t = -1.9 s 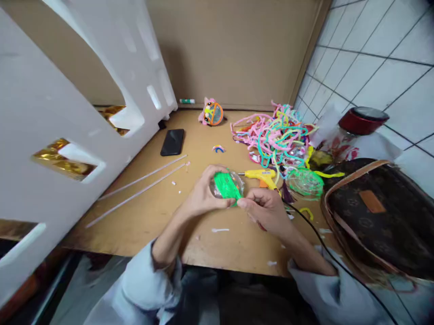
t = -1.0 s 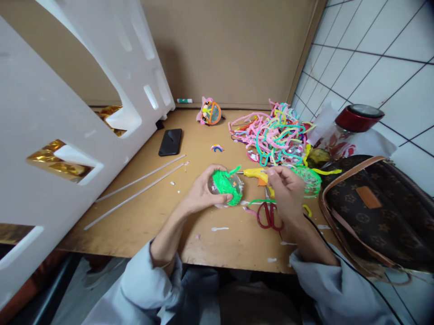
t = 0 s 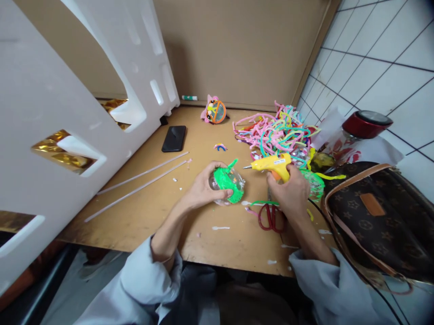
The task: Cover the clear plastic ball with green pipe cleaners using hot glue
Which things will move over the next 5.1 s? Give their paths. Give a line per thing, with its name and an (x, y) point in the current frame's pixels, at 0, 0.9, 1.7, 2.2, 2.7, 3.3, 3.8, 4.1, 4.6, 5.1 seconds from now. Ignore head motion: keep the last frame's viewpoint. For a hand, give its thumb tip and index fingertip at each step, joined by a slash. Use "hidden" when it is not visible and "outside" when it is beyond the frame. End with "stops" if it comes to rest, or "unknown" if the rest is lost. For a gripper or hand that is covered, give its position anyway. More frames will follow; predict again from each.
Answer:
yellow hot glue gun: (274, 165) (267, 169) (267, 170) (267, 171) (268, 170) (269, 171) (265, 172) stops
right hand: (269, 173)/(280, 168) (265, 179)/(271, 181) (268, 180)/(272, 182) (269, 181)/(273, 184) stops

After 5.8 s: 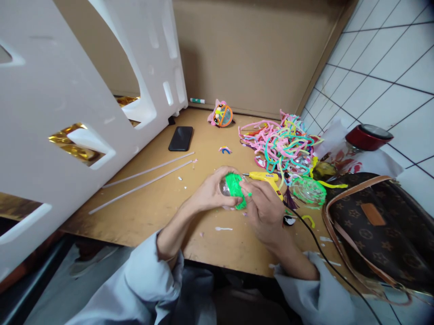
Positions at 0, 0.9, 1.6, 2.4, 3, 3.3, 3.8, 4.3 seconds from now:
right hand: (250, 192)/(236, 186) (252, 198)/(250, 200) (252, 197)/(244, 192) (254, 197)/(239, 190) (254, 196)/(239, 190) (252, 196)/(240, 191) (251, 195)/(239, 185) (253, 197)/(238, 185)

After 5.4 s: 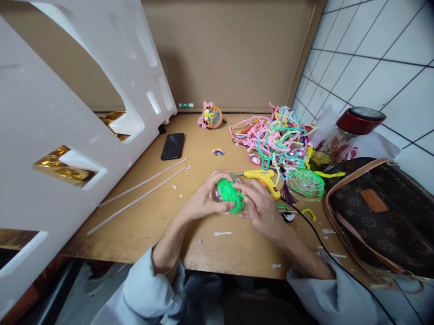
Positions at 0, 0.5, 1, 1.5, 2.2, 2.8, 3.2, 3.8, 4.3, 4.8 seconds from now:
left hand: (236, 205)/(233, 184) (235, 205)/(234, 183) (236, 205)/(233, 179) (237, 205)/(236, 184) (236, 205)/(235, 185) (238, 205)/(236, 183) (237, 204)/(236, 185) (236, 203)/(235, 186) (232, 192)/(235, 186) (233, 191)/(234, 186)

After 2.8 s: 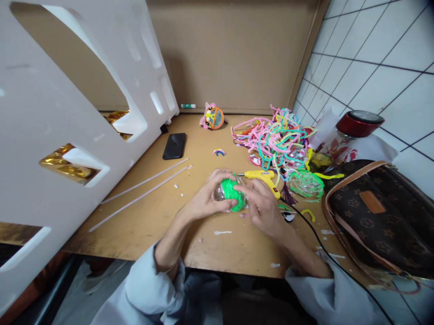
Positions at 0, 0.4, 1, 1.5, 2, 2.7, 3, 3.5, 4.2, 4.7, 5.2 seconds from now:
left hand: (238, 204)/(237, 183) (237, 204)/(237, 184) (236, 203)/(236, 185) (233, 191)/(236, 185) stops
right hand: (247, 196)/(231, 189) (248, 196)/(232, 189) (247, 196)/(234, 190) (246, 196)/(232, 191) (246, 195)/(233, 194) (248, 196)/(231, 195) (247, 197)/(233, 199) (243, 199)/(235, 197) (244, 199)/(230, 197) (244, 201)/(230, 197) (245, 200)/(235, 199)

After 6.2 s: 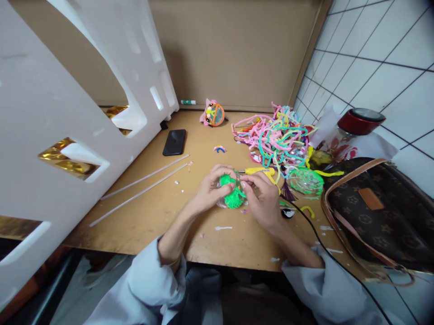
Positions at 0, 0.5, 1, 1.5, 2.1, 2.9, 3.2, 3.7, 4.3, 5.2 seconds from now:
left hand: (236, 186)/(236, 181) (235, 186)/(237, 180) (235, 187)/(238, 181) (235, 186)/(238, 179) (234, 186)/(236, 171) (235, 189)/(239, 181) (235, 189)/(239, 181) (236, 188)/(241, 180) stops
right hand: (245, 183)/(238, 183) (238, 180)/(237, 181) (242, 182)/(242, 187) (248, 178)/(248, 188) (244, 184)/(231, 181) (245, 185)/(230, 183) (244, 181)/(238, 179) (241, 180)/(239, 181) (242, 180)/(242, 183) (244, 178)/(241, 179)

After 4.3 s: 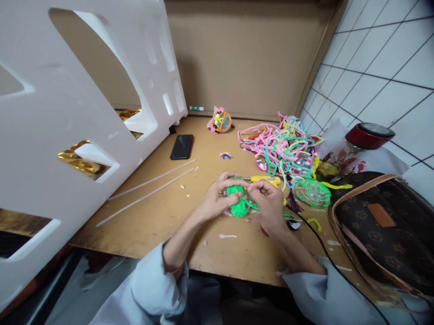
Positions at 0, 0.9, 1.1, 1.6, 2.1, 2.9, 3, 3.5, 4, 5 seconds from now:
left hand: (242, 196)/(249, 189) (243, 196)/(249, 186) (243, 196)/(250, 187) (242, 196)/(249, 189) (241, 195)/(240, 182) (241, 196)/(241, 188) (241, 195)/(240, 188) (239, 194)/(238, 186) (237, 193)/(237, 185) (237, 196)/(236, 183)
right hand: (248, 188)/(249, 192) (251, 187)/(248, 188) (251, 187)/(247, 189) (250, 190)/(249, 194) (254, 190)/(246, 188) (252, 194)/(238, 191) (253, 194)/(240, 190) (247, 202)/(243, 199) (248, 203)/(240, 202) (235, 211)/(237, 194)

